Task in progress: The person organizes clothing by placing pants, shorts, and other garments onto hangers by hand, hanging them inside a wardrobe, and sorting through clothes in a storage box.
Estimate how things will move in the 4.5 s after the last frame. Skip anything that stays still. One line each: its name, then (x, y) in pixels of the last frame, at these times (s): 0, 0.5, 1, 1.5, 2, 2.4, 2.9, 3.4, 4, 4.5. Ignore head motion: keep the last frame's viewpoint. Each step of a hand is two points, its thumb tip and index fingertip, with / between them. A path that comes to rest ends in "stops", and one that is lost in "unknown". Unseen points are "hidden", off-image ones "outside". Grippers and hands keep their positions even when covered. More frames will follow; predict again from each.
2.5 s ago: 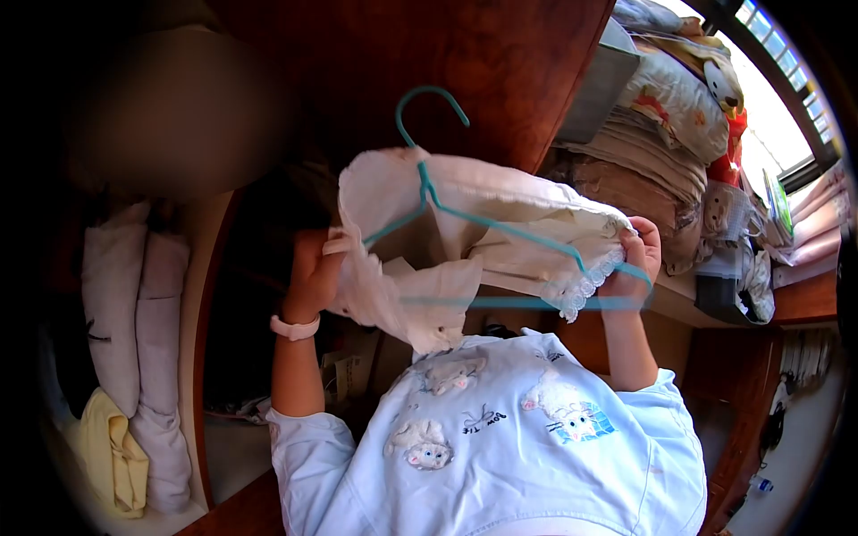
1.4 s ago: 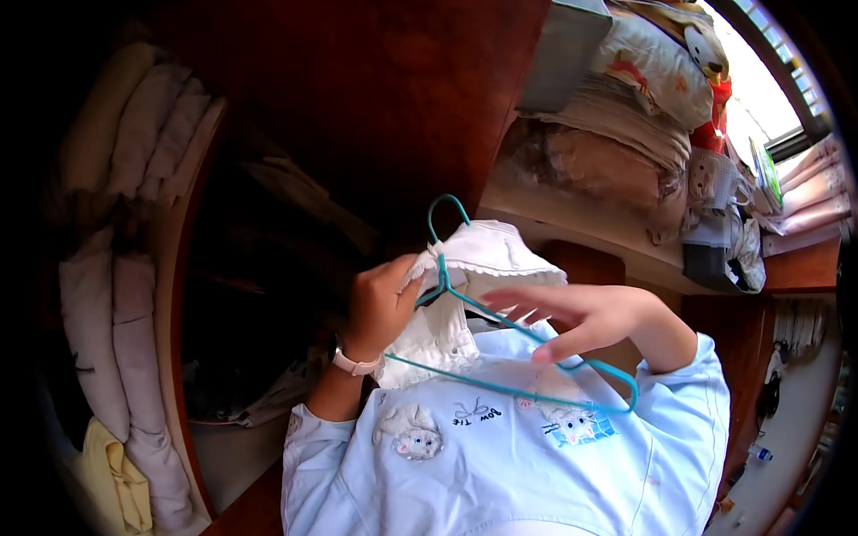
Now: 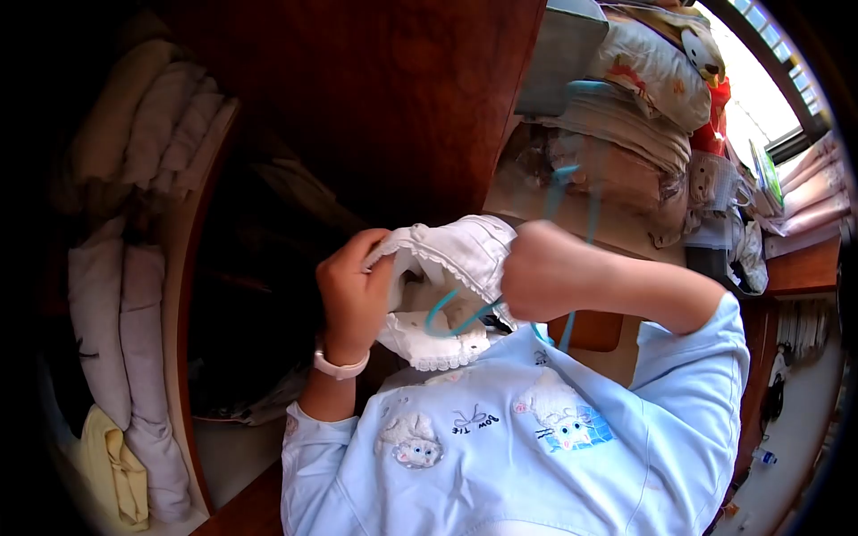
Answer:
white lace-trimmed pants: (442, 281) (448, 258) (442, 259) (352, 257) (301, 286) (293, 304) (293, 299) (321, 332) (291, 363) (267, 315)
teal hanger: (550, 281) (533, 291) (493, 269) (413, 169) (320, 222) (259, 262) (266, 289) (285, 331) (259, 360) (217, 345)
left hand: (387, 252)/(387, 235) (419, 200)/(413, 192) (431, 276)/(411, 237) (303, 187)/(273, 193) (241, 241)/(221, 256) (193, 304)/(179, 312) (227, 322)/(214, 324) (306, 420)/(287, 392) (294, 384)/(292, 380) (225, 341)/(224, 339)
right hand: (529, 302)/(549, 293) (543, 286)/(567, 305) (499, 257)/(502, 280) (434, 269)/(452, 232) (377, 253)/(394, 193) (410, 211)/(395, 203) (343, 208)/(345, 210) (358, 235)/(368, 213) (442, 275)/(440, 260) (496, 291)/(496, 289)

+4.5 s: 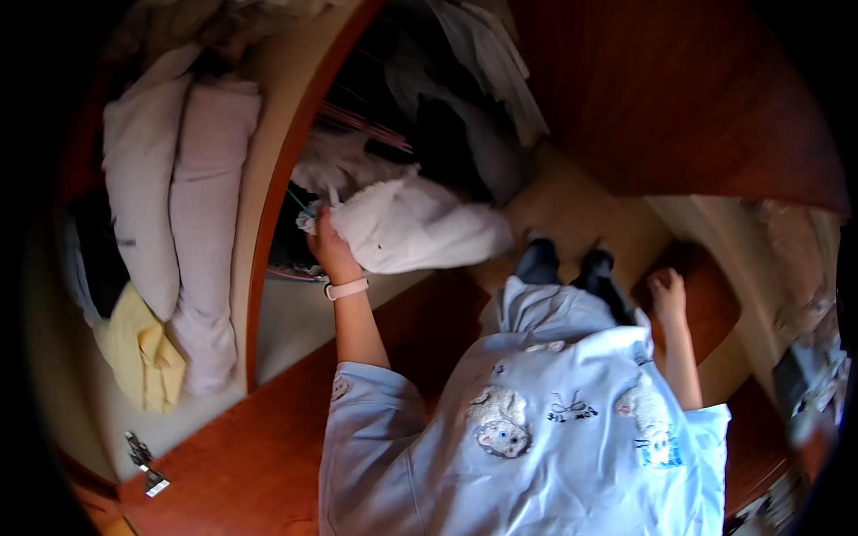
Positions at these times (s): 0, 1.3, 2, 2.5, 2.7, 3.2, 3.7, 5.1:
white lace-trimmed pants: (409, 225) (422, 197) (395, 166) (438, 163) stops
teal hanger: (314, 212) (288, 226) (294, 210) (301, 195) hidden hidden hidden hidden
light blue jeans: (463, 121) (463, 121) (463, 121) (463, 121) (463, 121) (475, 112) (484, 183) (532, 241)
pink hanger with metal hook: hidden hidden hidden hidden hidden hidden (439, 130) (489, 258)
left hand: (326, 210)/(325, 203) (323, 223)/(329, 216) (337, 212)/(331, 204) (367, 187)/(332, 184) (436, 90)/(412, 75) (415, 42)/(407, 31) (473, 226)/(464, 187) (466, 358)/(462, 344)
right hand: (654, 281)/(654, 279) (626, 296)/(628, 294) (631, 302)/(634, 301) (620, 312)/(622, 311) (619, 313)/(621, 313) (616, 323)/(616, 323) (617, 257)/(628, 239) (492, 297)/(479, 280)

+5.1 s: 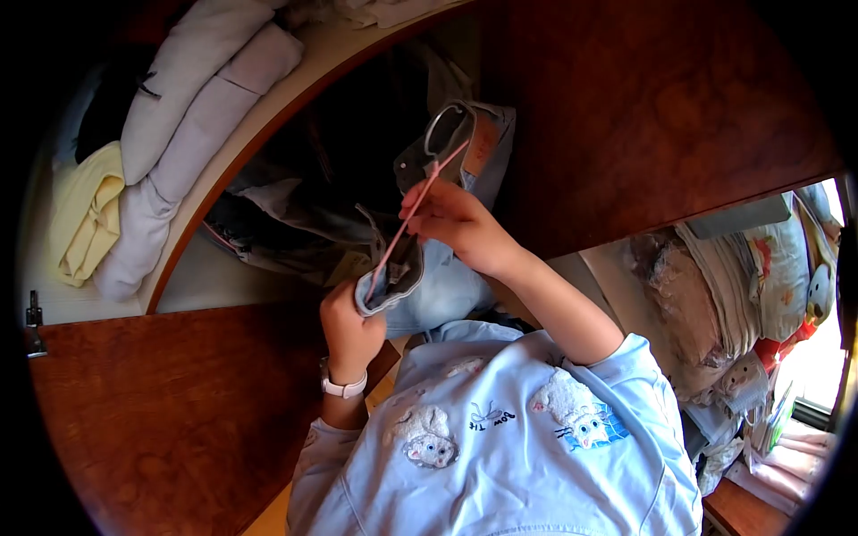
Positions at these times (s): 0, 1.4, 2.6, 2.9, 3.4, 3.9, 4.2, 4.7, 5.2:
light blue jeans: (442, 248) (549, 291) (569, 293) (563, 281) (568, 280) (531, 270) (515, 237) (508, 260) (511, 256)
pink hanger with metal hook: (418, 208) (681, 312) (649, 399) (636, 309) (633, 357) (658, 316) (670, 211) (498, 264) (517, 234)
left hand: (375, 296)/(376, 281) (453, 175)/(466, 180) (578, 246)/(563, 243) (570, 214)/(559, 213) (569, 279)/(583, 266) (580, 239)/(551, 216) (580, 168)/(539, 159) (393, 189)/(368, 171) (376, 173)/(353, 165)
right hand: (415, 227)/(409, 214) (756, 302)/(730, 326) (692, 447)/(661, 416) (716, 388)/(672, 382) (681, 365)/(631, 356) (685, 320)/(664, 283) (530, 300)/(566, 282) (651, 301)/(641, 294) (668, 304)/(661, 289)

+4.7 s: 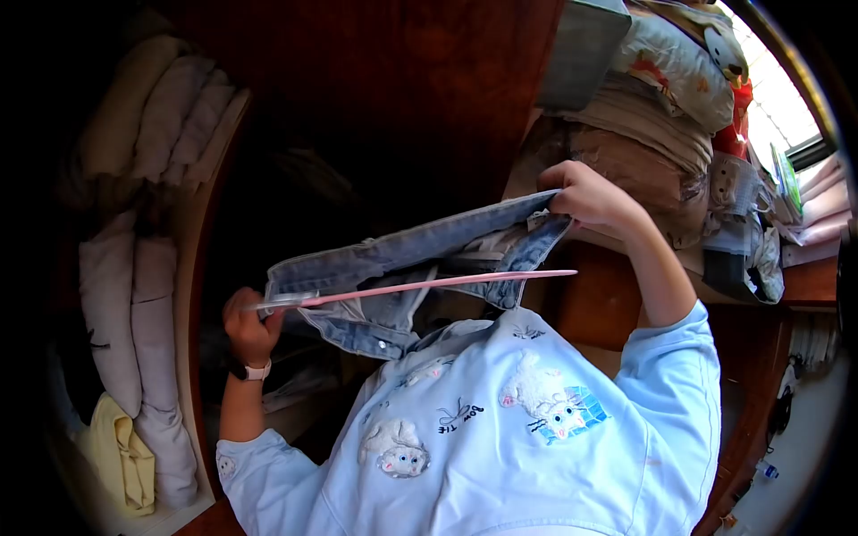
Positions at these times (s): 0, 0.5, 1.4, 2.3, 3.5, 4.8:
light blue jeans: (416, 275) (409, 272) (396, 328) (318, 346) (262, 318) (274, 325)
pink hanger with metal hook: (402, 287) (375, 264) (358, 352) (262, 334) (207, 325) (189, 336)
bunch of empty hangers: hidden hidden hidden (233, 274) (243, 208) (245, 213)
left hand: (283, 299)/(261, 299) (270, 295)/(252, 302) (363, 398)/(362, 396) (304, 372)/(286, 367) (224, 316)/(213, 319) (256, 330)/(257, 334)
right hand: (556, 206)/(545, 207) (552, 203)/(536, 196) (412, 275)/(389, 257) (270, 247)/(259, 222) (269, 210)/(269, 199) (307, 199)/(309, 183)

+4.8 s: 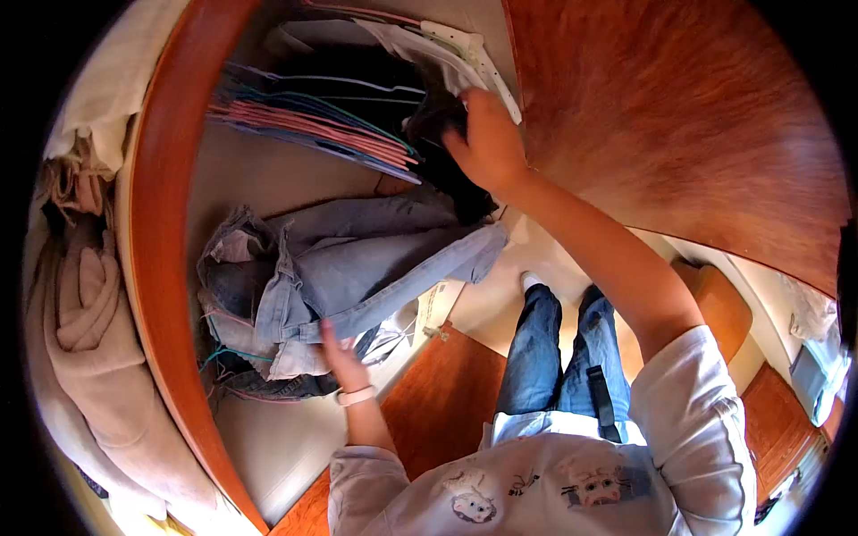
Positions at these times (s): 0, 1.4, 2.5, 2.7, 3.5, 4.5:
light blue jeans: (342, 275) (346, 283) (318, 276) (323, 296) stops
black denim shorts: (436, 134) (436, 134) (367, 83) (354, 98) (488, 219) (659, 414)
periwinkle blue hanger: (335, 83) (335, 83) (330, 86) (329, 76) (515, 202) (689, 463)
left hand: (322, 324)/(321, 317) (407, 281)/(435, 296) (429, 221)/(417, 215) (352, 145)/(297, 161) (362, 145)/(283, 142) (623, 485)/(641, 472)
right hand: (455, 129)/(465, 99) (557, 294)/(563, 280) (415, 104)/(414, 70) (376, 117)/(390, 112) (676, 356)/(680, 362) (725, 520)/(715, 521)

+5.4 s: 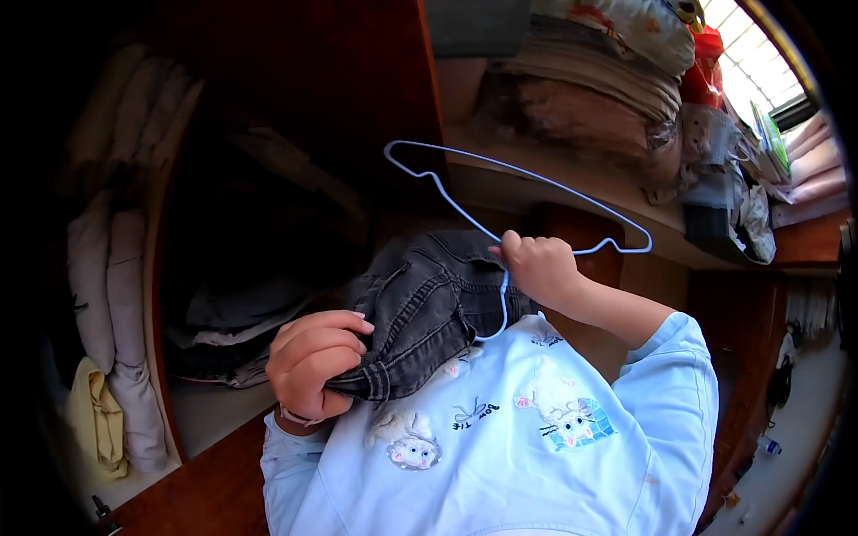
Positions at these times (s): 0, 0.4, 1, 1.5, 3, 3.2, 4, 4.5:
black denim shorts: (422, 308) (413, 300) (448, 210) (480, 181) (413, 198) (394, 190) (424, 197) (459, 289)
periwinkle blue hanger: (516, 214) (518, 176) (581, 229) (574, 215) (383, 205) (379, 196) (396, 183) (457, 263)
left hand: (363, 360)/(353, 354) (332, 323)/(336, 315) (342, 260)/(343, 236) (351, 251)/(352, 236) (265, 188)/(257, 175) (256, 182)/(242, 165) (283, 189)/(270, 170) (376, 321)/(371, 313)
right hand: (496, 252)/(521, 255) (489, 222)/(508, 232) (588, 149)/(570, 197) (635, 122)/(618, 149) (570, 221)/(552, 209) (547, 205)/(537, 195) (565, 220)/(566, 181) (474, 304)/(452, 229)

